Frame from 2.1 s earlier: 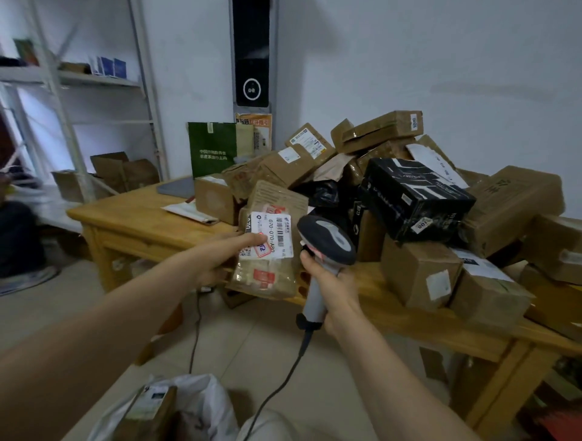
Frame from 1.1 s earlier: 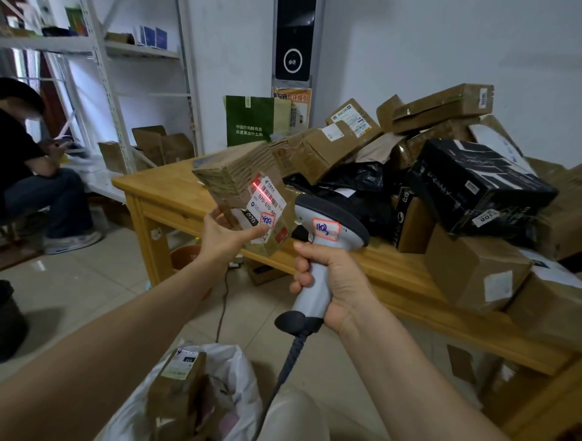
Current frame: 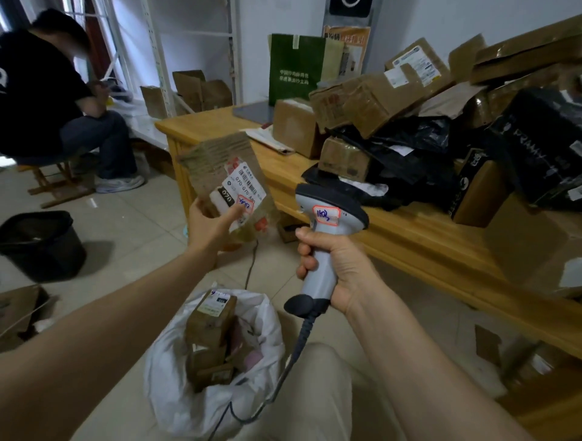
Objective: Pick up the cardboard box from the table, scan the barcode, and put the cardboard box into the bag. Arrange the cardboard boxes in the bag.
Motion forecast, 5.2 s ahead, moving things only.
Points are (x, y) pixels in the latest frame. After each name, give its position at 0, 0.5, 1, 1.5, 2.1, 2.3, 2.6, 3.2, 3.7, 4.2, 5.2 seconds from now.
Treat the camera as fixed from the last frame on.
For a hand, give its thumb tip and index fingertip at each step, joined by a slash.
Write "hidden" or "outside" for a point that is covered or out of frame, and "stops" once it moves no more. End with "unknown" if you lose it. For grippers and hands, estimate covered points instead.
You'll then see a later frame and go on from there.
gray corded barcode scanner: (326, 233) (289, 287) (299, 305) (290, 323) (279, 322) (280, 328) (279, 327) (269, 308) (277, 314) (283, 319) (239, 226)
taped cardboard box with red print: (229, 189) (217, 299) (254, 305) (255, 301) (245, 316) (247, 316) (248, 315) (247, 301) (251, 319) stops
white woven bag: (216, 359) (216, 359) (216, 359) (216, 359) (213, 355) (213, 357) (213, 357) (224, 348) (239, 352) (247, 358) (177, 298)
left hand: (245, 207)/(217, 199) (226, 305)/(206, 302) (263, 310)/(242, 304) (266, 302)/(242, 283) (257, 318)/(229, 309) (257, 317)/(229, 310) (259, 318)/(228, 310) (252, 312)/(239, 304) (203, 309)/(201, 319) (175, 343)/(163, 352) (111, 273)/(97, 286)
right hand: (290, 237)/(303, 238) (269, 293)/(272, 291) (288, 314)/(283, 317) (283, 333)/(276, 332) (272, 331)/(267, 333) (269, 333)/(265, 338) (271, 338)/(271, 339) (264, 327)/(265, 324) (273, 331)/(274, 329) (280, 333)/(281, 333) (232, 242)/(238, 238)

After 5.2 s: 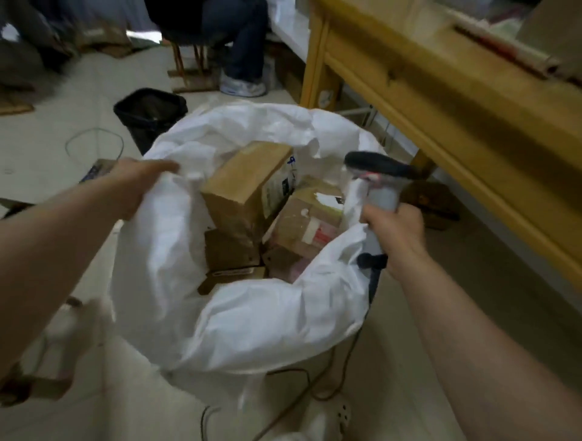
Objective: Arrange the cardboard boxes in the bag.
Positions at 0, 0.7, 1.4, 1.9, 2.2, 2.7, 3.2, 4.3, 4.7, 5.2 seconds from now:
gray corded barcode scanner: (381, 193) (344, 240) (315, 305) (315, 281) (305, 279) (335, 237) (313, 291) (348, 271) (348, 282) (419, 336)
white woven bag: (250, 250) (217, 293) (239, 288) (221, 294) (227, 316) (245, 280) (252, 290) (276, 289) (264, 281) (267, 294)
left hand: (184, 190)/(166, 200) (162, 244)/(150, 234) (161, 271)/(161, 297) (166, 346)/(161, 358) (152, 366)/(134, 370) (180, 276)/(169, 278) (184, 313)/(174, 323) (201, 309)/(200, 311) (221, 311)/(208, 317) (242, 334)/(194, 337)
right hand: (359, 217)/(367, 211) (334, 267)/(345, 257) (298, 332)/(307, 321) (308, 300)/(312, 296) (299, 296)/(304, 294) (324, 254)/(330, 250) (301, 311)/(311, 305) (333, 288)/(342, 284) (337, 300)/(347, 293) (405, 362)/(408, 359)

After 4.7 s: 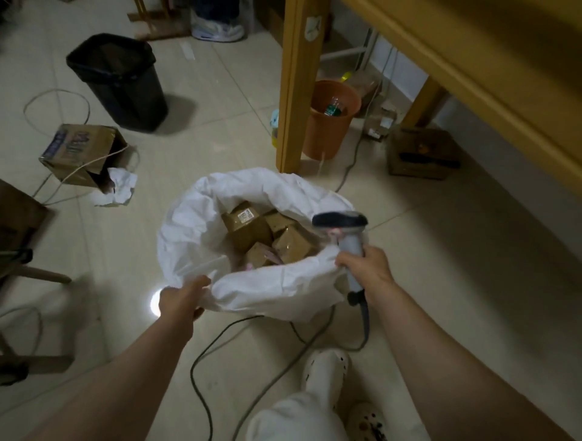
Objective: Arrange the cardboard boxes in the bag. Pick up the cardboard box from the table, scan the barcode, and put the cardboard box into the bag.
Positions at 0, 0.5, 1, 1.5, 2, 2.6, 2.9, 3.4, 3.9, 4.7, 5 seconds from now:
gray corded barcode scanner: (346, 238) (428, 291) hidden hidden hidden hidden hidden hidden hidden hidden hidden
white woven bag: (255, 244) (257, 252) (252, 262) stops
left hand: (212, 279)/(199, 285) (236, 301)/(185, 307) outside unknown
right hand: (335, 259)/(345, 251) (412, 319)/(416, 315) unknown

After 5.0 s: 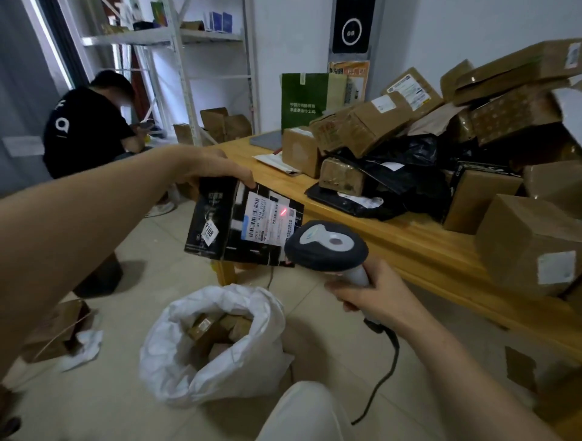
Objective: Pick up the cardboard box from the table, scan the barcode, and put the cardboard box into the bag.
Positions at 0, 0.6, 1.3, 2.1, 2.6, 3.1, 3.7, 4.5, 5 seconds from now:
gray corded barcode scanner: (332, 256) (313, 272) (301, 272) (304, 295) (366, 274) outside outside (442, 277) (403, 273)
black PRAMY box: (244, 223) (226, 247) (217, 260) (201, 343) (192, 387) stops
small cardboard box with white sticker: (529, 247) (529, 247) (529, 247) (529, 247) (529, 247) (529, 247) (502, 240) (359, 221) (330, 223)
left hand: (260, 186)/(239, 186) (257, 214)/(238, 203) (240, 225)/(223, 224) unknown
right hand: (327, 284)/(328, 269) (319, 299)/(317, 279) (297, 300)/(303, 275) (291, 312)/(301, 312) (344, 281)/(348, 289) (545, 272)/(547, 287) outside (405, 289)/(416, 294) (375, 292)/(386, 298)

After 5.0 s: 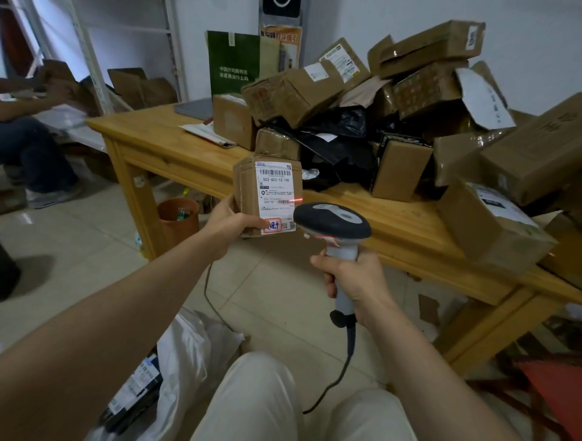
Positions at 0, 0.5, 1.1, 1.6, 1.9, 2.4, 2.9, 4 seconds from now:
gray corded barcode scanner: (337, 238) (309, 248) (207, 284) (208, 292) (222, 286) (298, 267) (533, 270) (556, 285)
small cardboard box with white sticker: (268, 195) (209, 207) (95, 390) (129, 338) (127, 346) stops
long cardboard box labeled 010: (496, 225) (496, 225) (496, 225) (496, 225) (496, 225) (496, 225) (496, 225) (461, 230)
left hand: (270, 229)/(253, 202) (214, 220)/(201, 220) (81, 372)/(90, 396) (126, 344)/(119, 349) unknown
right hand: (313, 259)/(324, 263) (284, 263)/(291, 263) (191, 302)/(195, 302) (196, 307)/(201, 311) (210, 301)/(214, 303) (280, 282)/(283, 284) (485, 272)/(490, 275) (517, 282)/(526, 291)

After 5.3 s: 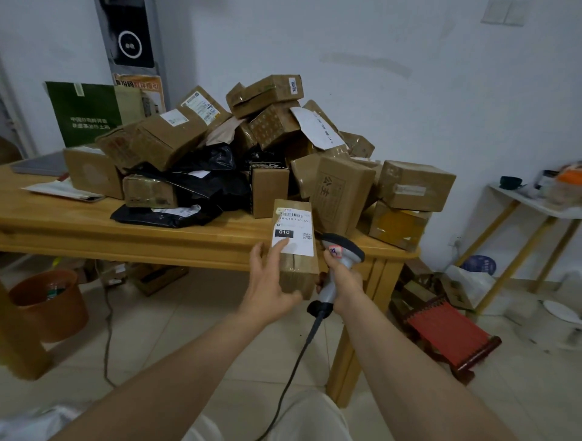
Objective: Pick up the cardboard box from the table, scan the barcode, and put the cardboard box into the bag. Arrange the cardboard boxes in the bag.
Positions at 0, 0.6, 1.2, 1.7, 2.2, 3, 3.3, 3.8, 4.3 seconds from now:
gray corded barcode scanner: (338, 262) (347, 265) (298, 255) (273, 256) (225, 272) (3, 400) outside outside outside
white woven bag: (41, 426) (41, 426) (41, 426) (41, 426) (41, 426) outside outside outside outside
long cardboard box labeled 010: (295, 246) (307, 252) (239, 251) (223, 256) (156, 273) outside outside outside outside
left hand: (300, 292)/(288, 239) (304, 274)/(293, 273) (240, 291)/(233, 279) (230, 294)/(217, 284) (173, 304)/(177, 299) outside outside outside outside
right hand: (321, 251)/(329, 266) (329, 255)/(341, 270) (273, 270)/(282, 274) (248, 273)/(256, 276) (195, 294)/(215, 282) outside/(11, 412) outside outside outside

